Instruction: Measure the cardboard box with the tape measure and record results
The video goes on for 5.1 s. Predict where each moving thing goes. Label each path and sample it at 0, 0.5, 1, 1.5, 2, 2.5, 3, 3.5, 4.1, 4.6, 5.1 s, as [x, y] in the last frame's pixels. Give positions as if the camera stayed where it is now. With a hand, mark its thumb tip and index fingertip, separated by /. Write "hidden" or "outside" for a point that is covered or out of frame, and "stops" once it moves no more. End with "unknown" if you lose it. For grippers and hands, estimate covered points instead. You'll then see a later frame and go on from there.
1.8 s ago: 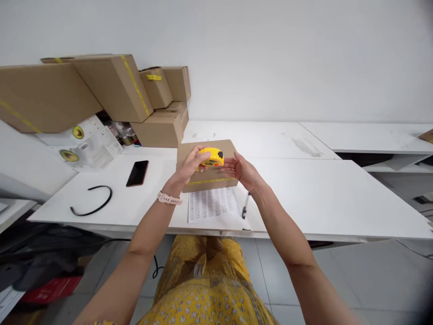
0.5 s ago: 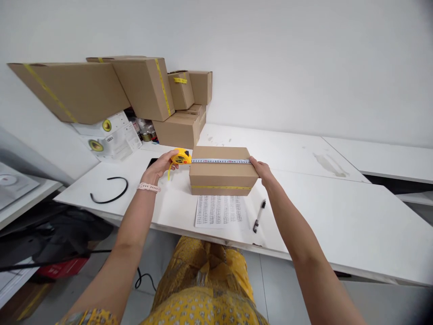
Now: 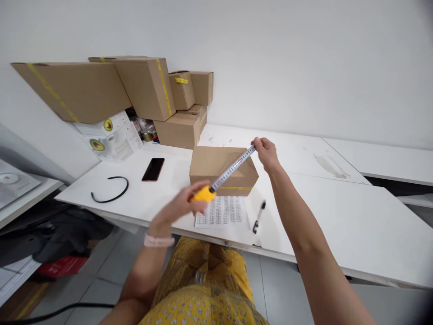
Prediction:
yellow tape measure: [204, 194] [229, 194] [235, 200] [234, 198] [188, 195] [190, 171] [229, 213] [231, 213] [228, 214] [185, 190] [190, 192]
cardboard box with yellow tape: [222, 171] [222, 171] [222, 171] [222, 171] [221, 170] [227, 164] [227, 162] [226, 161] [225, 162] [223, 172] [222, 167]
left hand: [208, 206]/[211, 186] [236, 186]/[237, 188] [243, 191]/[240, 194] [243, 192]/[239, 192] [196, 196]/[188, 190] [199, 172]/[190, 163] [240, 219]/[232, 203] [240, 222]/[233, 206] [237, 227]/[230, 207] [189, 190]/[186, 181] [198, 198]/[190, 185]
right hand: [254, 138]/[252, 147] [224, 143]/[227, 148] [224, 146]/[227, 151] [225, 143]/[228, 148] [264, 167]/[257, 165] [249, 145]/[247, 147] [246, 144]/[241, 139] [245, 146]/[232, 141] [245, 146]/[234, 139] [243, 164]/[251, 153] [246, 179]/[247, 170]

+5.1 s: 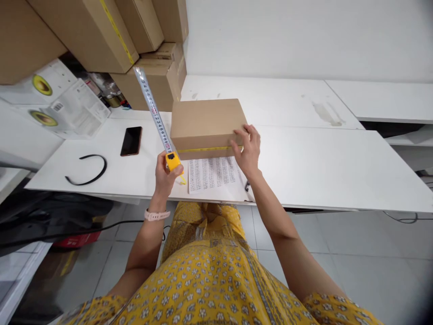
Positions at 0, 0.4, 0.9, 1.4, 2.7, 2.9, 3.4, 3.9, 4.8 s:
yellow tape measure: [173, 162] [201, 207] [208, 187] hidden [196, 113] stops
black and clear pen: [247, 186] [247, 186] [247, 186] [256, 174] [238, 178] stops
left hand: [183, 166]/[172, 153] [204, 222]/[210, 192] [213, 202]/[208, 163] unknown
right hand: [235, 137]/[237, 127] [278, 142]/[265, 137] [251, 172]/[249, 174] [260, 171]/[256, 165] [230, 178]/[236, 186] stops

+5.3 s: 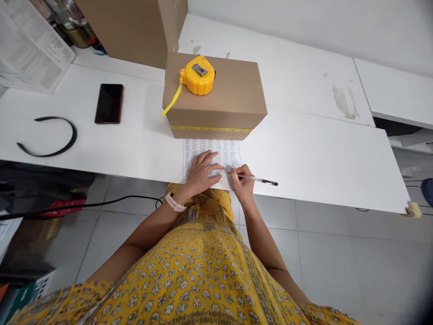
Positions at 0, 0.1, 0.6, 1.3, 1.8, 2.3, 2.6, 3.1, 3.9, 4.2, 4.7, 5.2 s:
black and clear pen: [252, 178] [251, 178] [257, 176] [252, 173] [250, 173] [251, 173] [251, 173] [252, 172] [252, 172] [253, 172] [252, 172] [263, 174]
right hand: [232, 168]/[237, 177] [232, 168]/[237, 177] [235, 168]/[239, 175] [232, 169]/[236, 175] [231, 169]/[235, 175] [231, 169]/[235, 175] [231, 168]/[235, 175] [232, 168]/[236, 175] [232, 168]/[236, 175] [233, 168]/[237, 175] [233, 168]/[237, 175] [243, 165]/[245, 169]

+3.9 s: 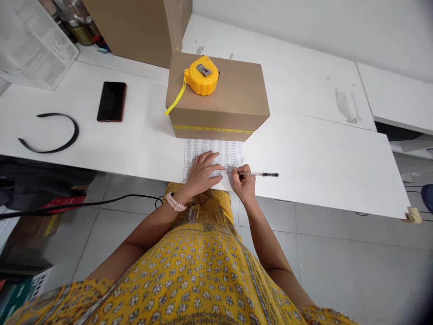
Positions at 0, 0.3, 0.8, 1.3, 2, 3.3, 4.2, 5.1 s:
yellow tape measure: [202, 75] [202, 75] [202, 75] [202, 75] [200, 77] [139, 64] [148, 75] [228, 141]
black and clear pen: [254, 173] [255, 174] [253, 174] [266, 178] [278, 184] stops
left hand: [220, 176]/[223, 170] [220, 176]/[223, 170] [220, 176]/[223, 170] [219, 176]/[223, 170] [206, 91]/[200, 65] [126, 40]/[141, 49] [132, 59]/[148, 64] [244, 135]/[241, 137]
right hand: [234, 169]/[237, 177] [234, 169]/[238, 176] [235, 169]/[238, 176] [245, 166]/[246, 171] [275, 163]/[270, 150] [269, 75]/[268, 91] [263, 65]/[266, 88] [235, 46]/[225, 60]

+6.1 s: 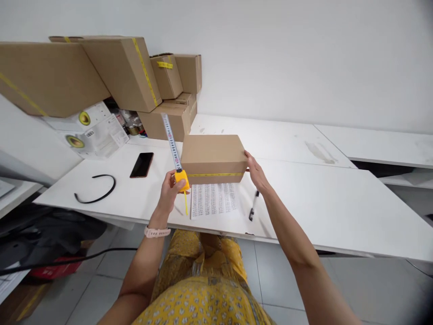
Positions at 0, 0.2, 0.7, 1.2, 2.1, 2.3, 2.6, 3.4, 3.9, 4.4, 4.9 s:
yellow tape measure: [182, 181] [176, 164] [200, 186] [226, 211] [227, 212] [217, 224] [195, 227] [221, 243] [204, 163] [206, 164] [217, 154]
cardboard box with yellow tape: [213, 159] [217, 156] [214, 152] [214, 151] [213, 152] [213, 156] [214, 171] [214, 171] [214, 171] [214, 170] [224, 160]
black and clear pen: [254, 206] [254, 206] [254, 206] [254, 206] [254, 206] [254, 206] [254, 206] [254, 206] [256, 196] [239, 212] [240, 214]
left hand: [186, 180]/[180, 172] [181, 163]/[176, 155] [206, 191]/[199, 174] [232, 218]/[226, 201] [232, 225]/[225, 202] [220, 237]/[215, 207] [199, 242]/[194, 211] [220, 269]/[219, 221] [208, 171]/[205, 154] [216, 187]/[209, 158] [225, 174]/[222, 147]
right hand: [250, 157]/[247, 151] [244, 144]/[249, 142] [236, 130]/[231, 134] [234, 131]/[222, 126] [235, 133]/[223, 125] [234, 136]/[227, 126] [228, 179]/[225, 172] [241, 225]/[237, 218] [256, 204]/[254, 198] [237, 220]/[233, 214] [236, 222]/[233, 218]

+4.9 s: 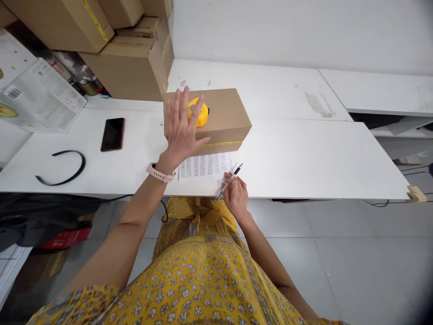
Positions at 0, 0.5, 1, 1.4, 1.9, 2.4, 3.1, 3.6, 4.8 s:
black and clear pen: [229, 181] [247, 177] [253, 174] [252, 175] [250, 176] [252, 175] [251, 174] [252, 174] [251, 170]
left hand: [212, 138]/[204, 102] [223, 200]/[222, 178] [222, 195]/[227, 179] stops
right hand: [227, 187]/[223, 184] [246, 169]/[239, 166] [232, 167]/[233, 173] [232, 169]/[238, 176] stops

